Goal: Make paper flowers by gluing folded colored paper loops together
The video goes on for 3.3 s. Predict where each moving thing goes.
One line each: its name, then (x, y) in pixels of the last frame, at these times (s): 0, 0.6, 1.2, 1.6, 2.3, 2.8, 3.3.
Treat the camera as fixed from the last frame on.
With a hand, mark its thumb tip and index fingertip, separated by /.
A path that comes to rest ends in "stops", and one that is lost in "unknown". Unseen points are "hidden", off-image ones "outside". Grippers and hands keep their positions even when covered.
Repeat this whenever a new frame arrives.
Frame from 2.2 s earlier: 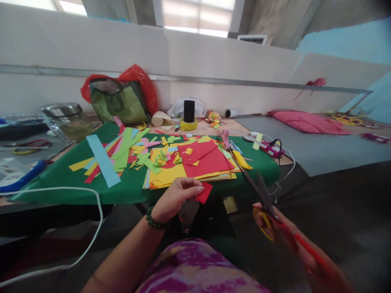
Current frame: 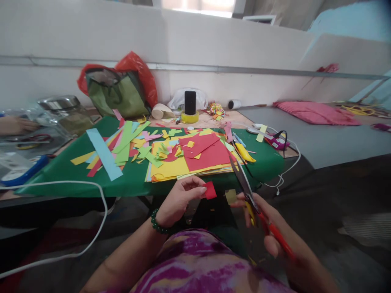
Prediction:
large scissors with red and yellow handles: (254, 208) (233, 194) (234, 196) (239, 220) stops
small red paper piece: (209, 190) (215, 196) (209, 191) (199, 183) (201, 186) (202, 187) (203, 188)
left hand: (210, 188)/(204, 188) (218, 196)/(211, 194) (211, 188)/(205, 190) (200, 180)/(195, 182) (202, 183)/(198, 186) stops
right hand: (271, 255)/(237, 197) (213, 198)/(218, 185) (230, 222)/(219, 183) (229, 254)/(223, 205) (225, 245)/(223, 208) (226, 244)/(224, 210) (224, 239)/(226, 214)

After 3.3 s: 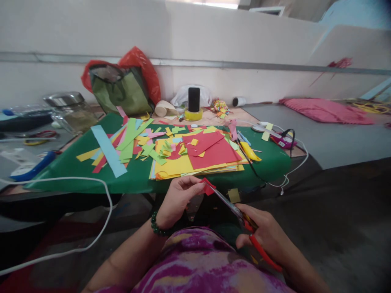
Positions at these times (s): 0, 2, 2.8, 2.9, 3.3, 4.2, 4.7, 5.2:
large scissors with red and yellow handles: (246, 222) (258, 149) stops
small red paper piece: (208, 187) (199, 185) (209, 188) (207, 186) (206, 170) (196, 163) (199, 160) (204, 163)
pink hot glue gun: (233, 129) (233, 129) (233, 129) (233, 129) (233, 129) (232, 127) (254, 111) (226, 150)
left hand: (209, 184)/(203, 187) (201, 183)/(191, 157) (210, 187)/(206, 175) (212, 191)/(207, 178) (208, 182)/(203, 170) (191, 164)/(196, 169) (192, 163)/(194, 169) (193, 164)/(193, 171)
right hand: (228, 238)/(230, 213) (260, 147)/(261, 147) (209, 175)/(210, 175) (210, 175)/(211, 176) (211, 161)/(210, 163) (229, 132)/(237, 136) (243, 115)/(248, 123) (221, 158)/(221, 158)

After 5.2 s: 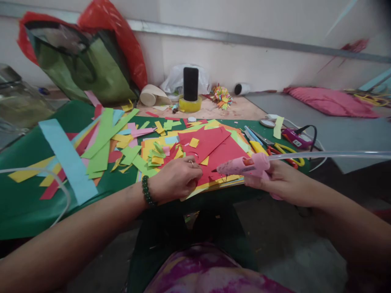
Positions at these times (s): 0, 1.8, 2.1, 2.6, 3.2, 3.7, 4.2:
small red paper piece: (209, 175) (204, 173) (202, 174) (199, 177) (213, 211) (208, 207) (206, 213)
pink hot glue gun: (250, 167) hidden (242, 120) (257, 126) stops
left hand: (194, 177)/(194, 186) (188, 180)/(193, 185) (189, 181)/(195, 185) (191, 175)/(203, 177) (208, 220)/(226, 220) (213, 213)/(202, 196) (216, 219)/(205, 211)

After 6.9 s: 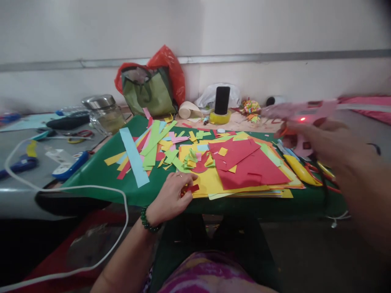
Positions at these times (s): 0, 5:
pink hot glue gun: (304, 118) (272, 131)
right hand: (280, 122)/(279, 135) (218, 98)/(226, 105)

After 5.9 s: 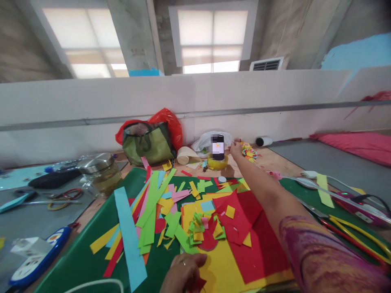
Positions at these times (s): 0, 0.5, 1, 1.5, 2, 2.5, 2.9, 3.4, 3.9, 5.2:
small red paper piece: hidden (195, 281) (196, 283) outside outside outside outside (203, 254) (200, 252) (210, 240)
right hand: (226, 141)/(227, 142) (246, 157)/(244, 154) outside outside outside outside outside/(215, 284) (214, 249)/(208, 248) (211, 246)/(206, 245) (221, 233)/(212, 232)

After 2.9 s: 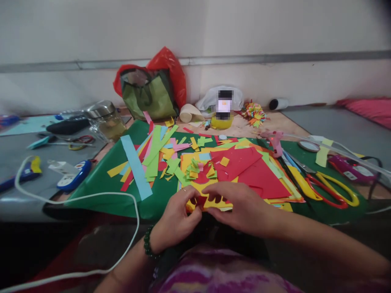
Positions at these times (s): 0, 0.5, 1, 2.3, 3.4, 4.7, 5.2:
small red paper piece: (200, 202) (194, 182) (192, 181) (201, 177) (201, 177) (199, 200) (196, 198)
left hand: (199, 205)/(201, 207) (194, 186)/(192, 190) (192, 185)/(192, 186) (189, 171)/(191, 173) (193, 177)/(194, 178) (193, 197)/(198, 202) (191, 200)/(195, 200)
right hand: (210, 207)/(200, 196) (203, 180)/(198, 178) (201, 178)/(197, 176) (212, 174)/(205, 173) (210, 180)/(204, 181) (283, 149)/(291, 155) unknown

